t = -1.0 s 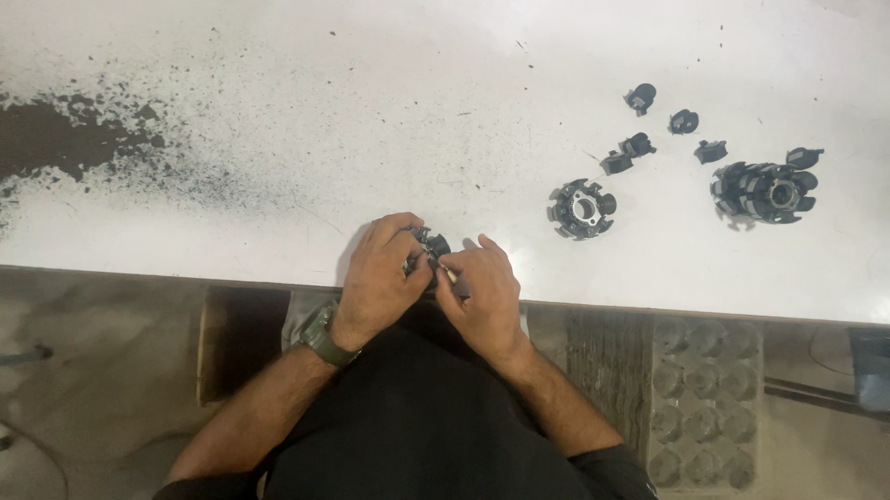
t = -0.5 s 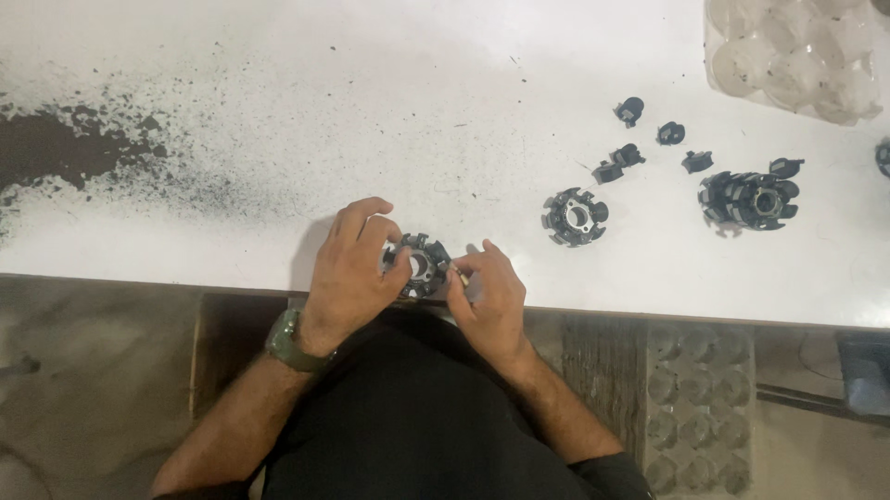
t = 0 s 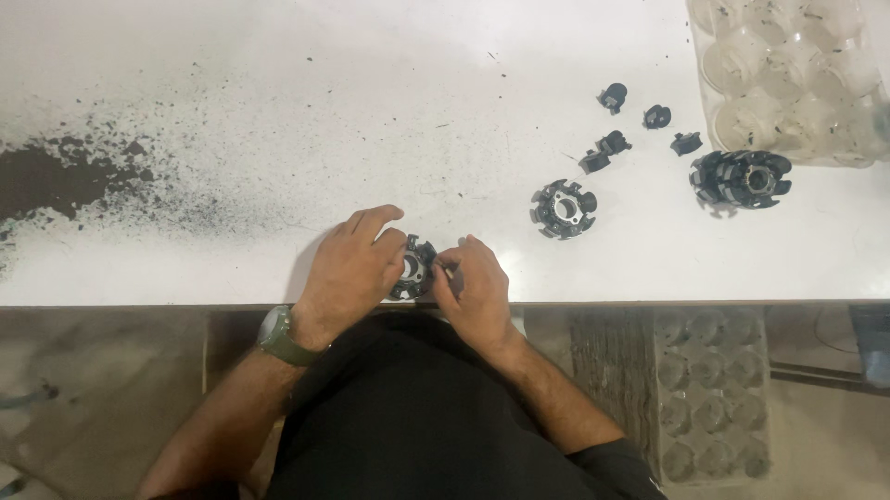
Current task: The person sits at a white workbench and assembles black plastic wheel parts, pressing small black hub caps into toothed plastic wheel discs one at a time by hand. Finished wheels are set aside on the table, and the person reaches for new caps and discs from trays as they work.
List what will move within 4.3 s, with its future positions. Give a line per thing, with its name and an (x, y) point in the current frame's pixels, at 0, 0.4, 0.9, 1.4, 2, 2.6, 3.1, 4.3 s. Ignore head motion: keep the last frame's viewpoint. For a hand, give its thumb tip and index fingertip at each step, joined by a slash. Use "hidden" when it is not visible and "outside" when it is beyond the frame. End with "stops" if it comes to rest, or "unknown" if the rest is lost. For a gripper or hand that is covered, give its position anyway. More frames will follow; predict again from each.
black toothed wheel with metal hub: (409, 268) (414, 272) (415, 272) (414, 273) (521, 243) (547, 236) stops
black toothed wheel with metal hub: hidden hidden hidden hidden (26, 176) (307, 186) (405, 256) (403, 258)
small blade with yellowish grip: (448, 271) hidden hidden hidden (542, 241) (559, 219) (510, 247) (435, 273)
left hand: (399, 255)/(398, 242) (410, 257)/(409, 248) (400, 265)/(398, 253) (398, 270)/(399, 250) (155, 190)/(98, 170) (334, 220)/(289, 113) (431, 279)/(394, 225) (404, 262)/(399, 250)
right hand: (437, 267)/(441, 260) (435, 270)/(438, 259) (428, 279)/(430, 266) (423, 278)/(423, 264) (531, 240)/(539, 235) (560, 229)/(572, 222) (511, 257)/(519, 250) (425, 270)/(428, 258)

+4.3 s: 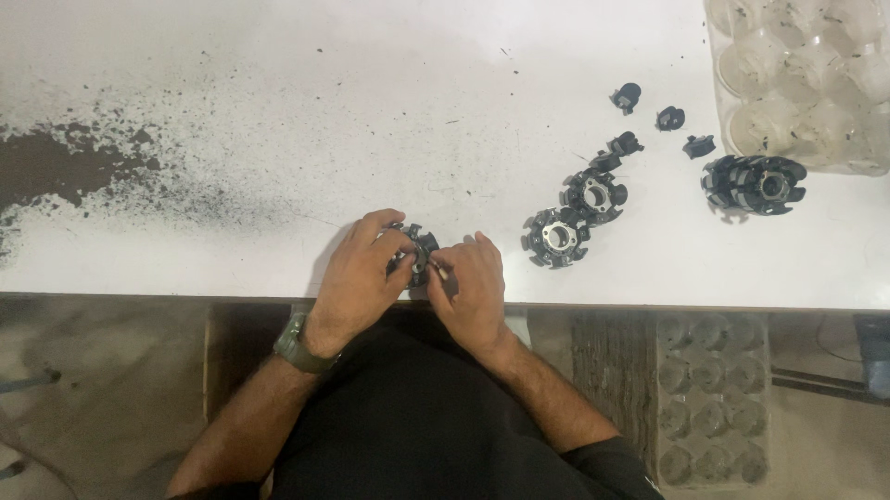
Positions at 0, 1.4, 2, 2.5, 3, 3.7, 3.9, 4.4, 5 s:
small blade with yellowish grip: (441, 271) (441, 269) (457, 265) (450, 262) (447, 259) (437, 270) (439, 270) (435, 274) (456, 238)
left hand: (410, 259)/(406, 247) (411, 258)/(404, 257) (384, 250)/(378, 241) (406, 248)/(403, 232) (399, 252)/(399, 244) (404, 252)/(401, 240) (403, 253)/(399, 244) (394, 260)/(390, 253) (390, 257)/(368, 223)
right hand: (431, 268)/(434, 256) (431, 268)/(433, 259) (444, 259)/(450, 252) (438, 258)/(443, 250) (436, 257)/(442, 247) (427, 270)/(429, 257) (428, 270)/(431, 256) (425, 274)/(425, 259) (452, 243)/(459, 237)

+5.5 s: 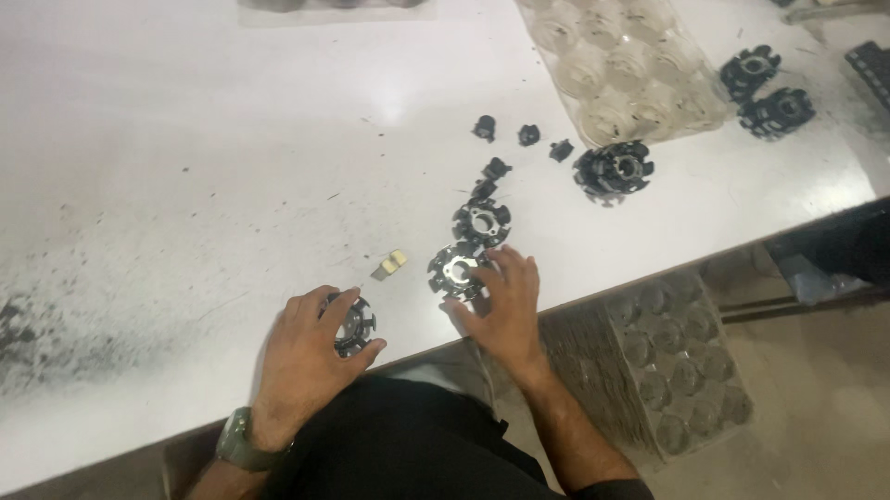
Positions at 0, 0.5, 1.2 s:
black toothed wheel with metal hub: (459, 272) (543, 288) (481, 279)
black toothed wheel with metal hub: (346, 324) (501, 224) hidden
left hand: (379, 346)/(352, 291) (521, 251)/(513, 197) (437, 356)/(418, 277)
right hand: (452, 303)/(472, 273) (518, 317)/(550, 296) (453, 330)/(480, 289)

